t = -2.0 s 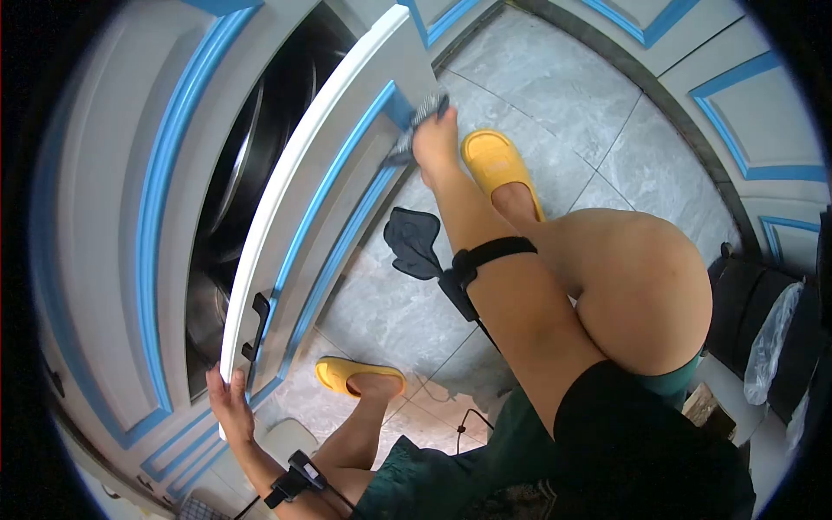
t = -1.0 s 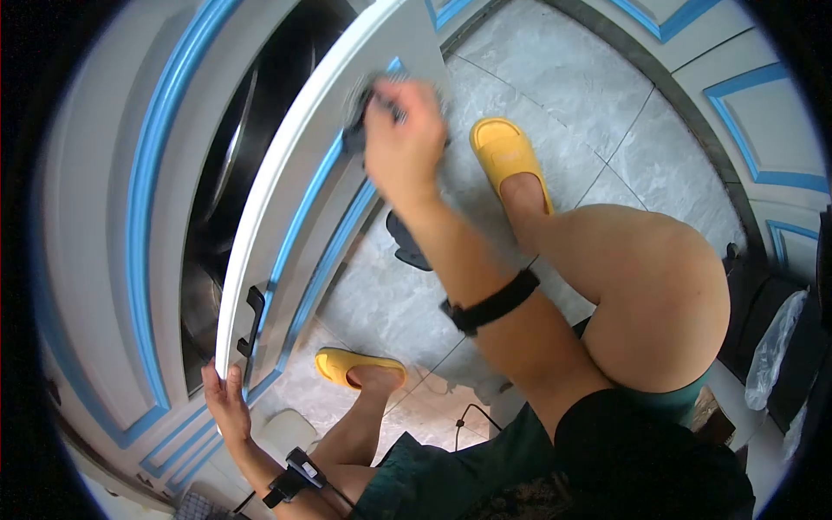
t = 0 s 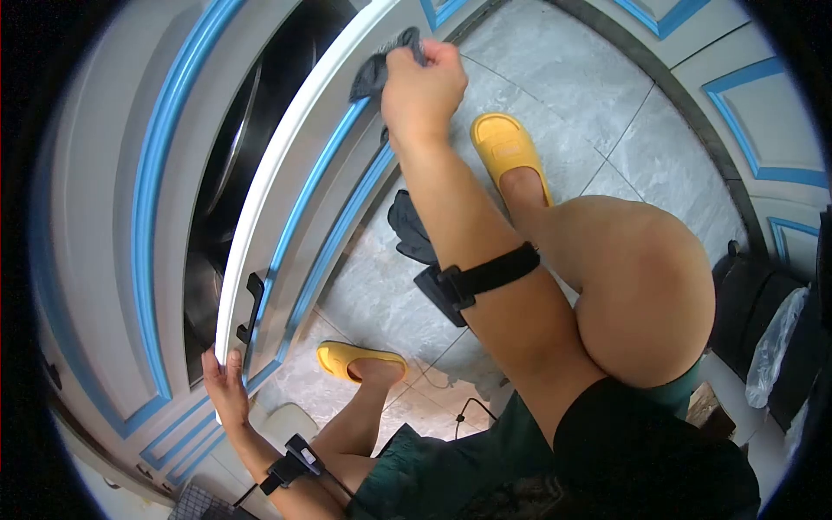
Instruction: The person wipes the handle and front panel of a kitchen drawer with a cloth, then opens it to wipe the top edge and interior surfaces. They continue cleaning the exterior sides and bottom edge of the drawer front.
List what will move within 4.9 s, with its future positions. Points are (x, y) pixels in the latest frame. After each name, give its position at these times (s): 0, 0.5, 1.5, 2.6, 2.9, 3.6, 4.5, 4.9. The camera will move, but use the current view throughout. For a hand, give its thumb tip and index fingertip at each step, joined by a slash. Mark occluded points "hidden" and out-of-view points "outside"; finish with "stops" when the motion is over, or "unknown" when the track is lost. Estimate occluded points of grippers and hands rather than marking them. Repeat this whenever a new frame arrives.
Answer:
gray cleaning cloth: (383, 68) (327, 149) (269, 290) (255, 338) (236, 374) (250, 355) (268, 348) (255, 354)
white drawer with blue trim and black handle: (289, 234) (288, 235) (276, 254) (263, 296) (258, 303) (234, 347) (230, 364) (230, 361)
left hand: (234, 353)/(226, 350) (232, 350)/(227, 348) (233, 348)/(224, 341) (219, 376)/(208, 364) (220, 374)/(221, 361) (224, 380)/(217, 366) (225, 387)/(217, 372) (220, 389)/(219, 374)
right hand: (390, 60)/(407, 60) (327, 151)/(341, 140) (273, 291)/(272, 283) (259, 337)/(256, 322) (229, 373)/(231, 361) (243, 360)/(248, 358) (257, 333)/(263, 336) (245, 336)/(246, 339)

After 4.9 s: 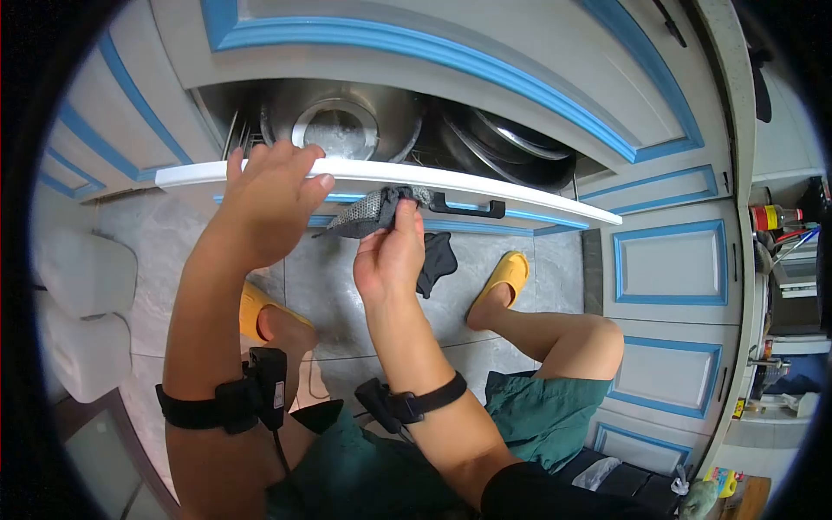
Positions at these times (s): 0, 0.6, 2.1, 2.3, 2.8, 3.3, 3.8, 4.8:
gray cleaning cloth: (374, 211) (371, 209) (405, 223) (424, 231) (426, 234) (420, 211) (429, 225) (351, 213)
left hand: (319, 178)/(311, 162) (313, 171)/(312, 164) (408, 218)/(404, 216) (419, 211)/(408, 209) (420, 204)/(402, 208) (419, 210)/(408, 169) (420, 204)/(418, 158) (349, 195)/(336, 190)
right hand: (409, 196)/(409, 198) (400, 194)/(386, 186) (500, 204)/(498, 193) stops

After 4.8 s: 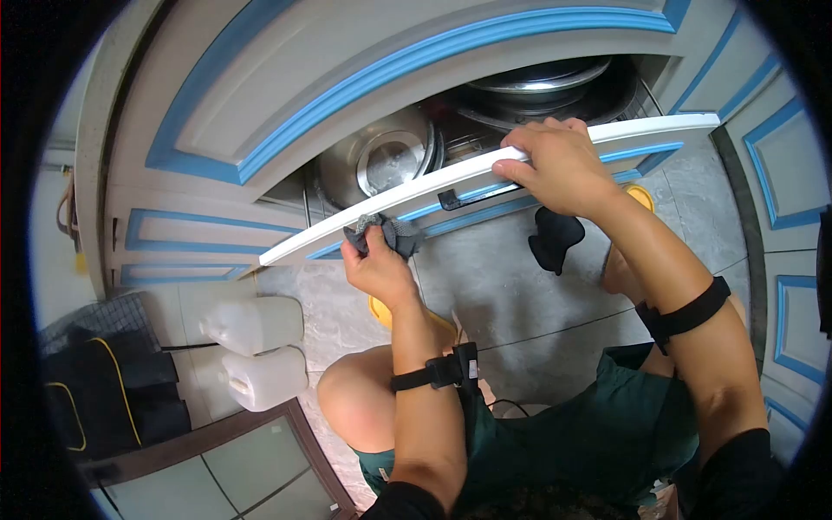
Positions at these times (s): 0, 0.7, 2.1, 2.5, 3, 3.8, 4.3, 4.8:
gray cleaning cloth: (385, 235) (445, 216) (507, 227) (491, 229) (447, 214) (424, 220) (387, 244) (406, 237)
left hand: (373, 224)/(366, 224) (427, 205)/(420, 200) (463, 192)/(478, 194) (452, 197)/(459, 205) (447, 190)/(432, 206) (419, 208)/(401, 215) (352, 234)/(369, 229) (382, 226)/(382, 218)

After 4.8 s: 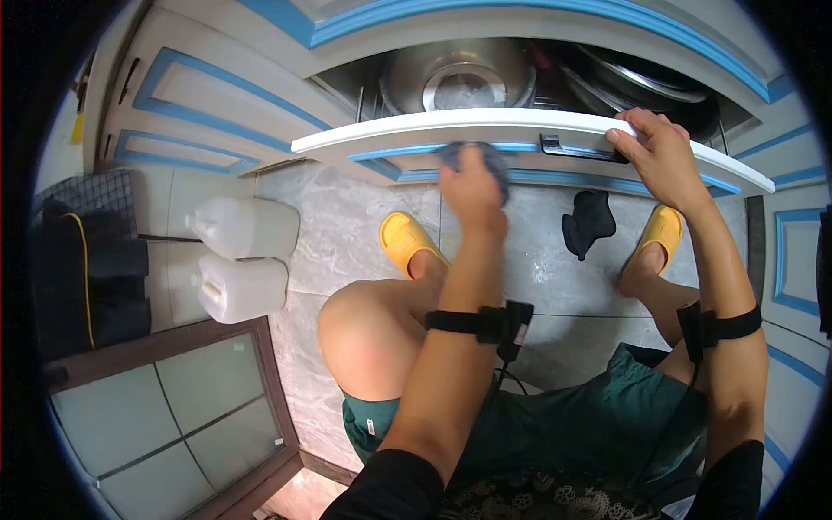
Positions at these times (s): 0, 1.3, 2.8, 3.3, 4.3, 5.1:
gray cleaning cloth: (478, 166) (344, 165) (554, 169) (442, 227) (348, 151) (472, 145)
white drawer with blue trim and black handle: (578, 156) (577, 158) (582, 156) (573, 169) (515, 154) (438, 167)
left hand: (459, 145)/(455, 138) (331, 155)/(332, 155) (537, 149)/(528, 153) (444, 173)/(460, 178) (282, 131)/(311, 134) (271, 135)/(304, 130)
right hand: (614, 137)/(623, 120) (610, 137)/(620, 123) (611, 132)/(620, 119) (443, 245)/(462, 206) (334, 167)/(340, 162) (461, 144)/(468, 142)

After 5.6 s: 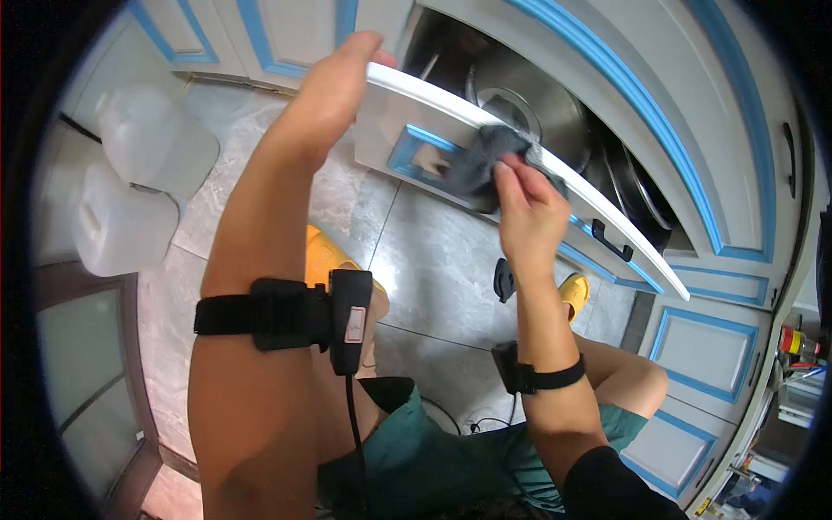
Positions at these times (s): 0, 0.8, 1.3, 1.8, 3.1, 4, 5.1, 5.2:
gray cleaning cloth: (491, 164) (421, 102) (523, 166) (614, 276) (614, 266) (569, 234) (553, 224) (597, 256)
white drawer with blue trim and black handle: (602, 243) (619, 247) (609, 246) (600, 241) (567, 210) (557, 204) (591, 234) (593, 236)
left hand: (369, 41)/(389, 66) (360, 42)/(373, 59) (422, 66)/(394, 58) (527, 137)/(499, 115) (533, 133)/(493, 108) (531, 126)/(487, 103) (544, 144)/(504, 128) (545, 145)/(504, 130)
right hand: (499, 163)/(500, 152) (376, 101)/(401, 81) (507, 183)/(519, 163) (622, 278)/(625, 274) (620, 273)/(622, 274) (572, 235)/(573, 239) (564, 224)/(561, 226) (608, 253)/(604, 255)

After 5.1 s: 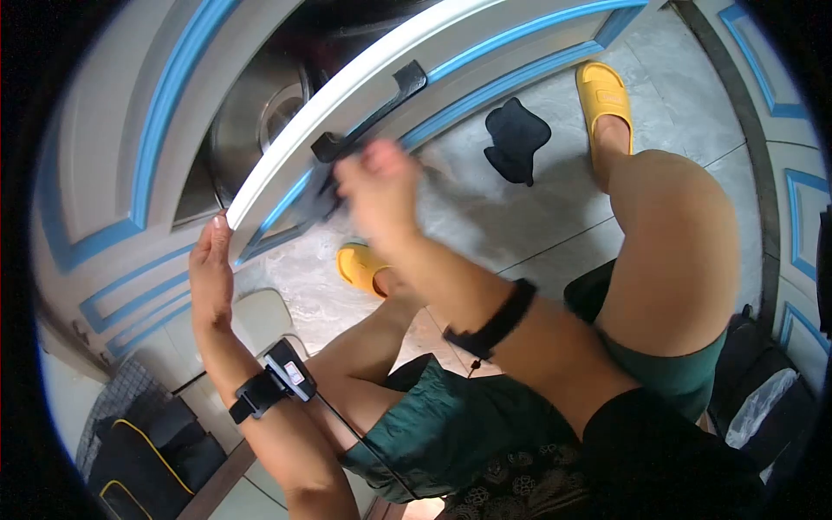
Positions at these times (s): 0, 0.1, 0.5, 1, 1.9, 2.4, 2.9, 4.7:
gray cleaning cloth: (325, 186) (424, 113) (372, 154) (396, 113) (547, 35) (520, 86) (544, 78) (374, 172)
white drawer with blue trim and black handle: (377, 117) (380, 114) (362, 114) (347, 122) (355, 123) (358, 138) (366, 136) (299, 185)
left hand: (221, 217)/(230, 214) (221, 216)/(231, 215) (218, 217)/(221, 214) (213, 217)/(216, 214) (217, 217)/(226, 217) (222, 219)/(233, 221) (222, 219)/(240, 225) (204, 240)/(214, 227)
right hand: (339, 163)/(349, 159) (432, 88)/(438, 94) (386, 113)/(398, 107) (415, 86)/(423, 84) (553, 13)/(568, 25) (555, 57)/(530, 43) (542, 57)/(539, 35) (376, 158)/(373, 150)

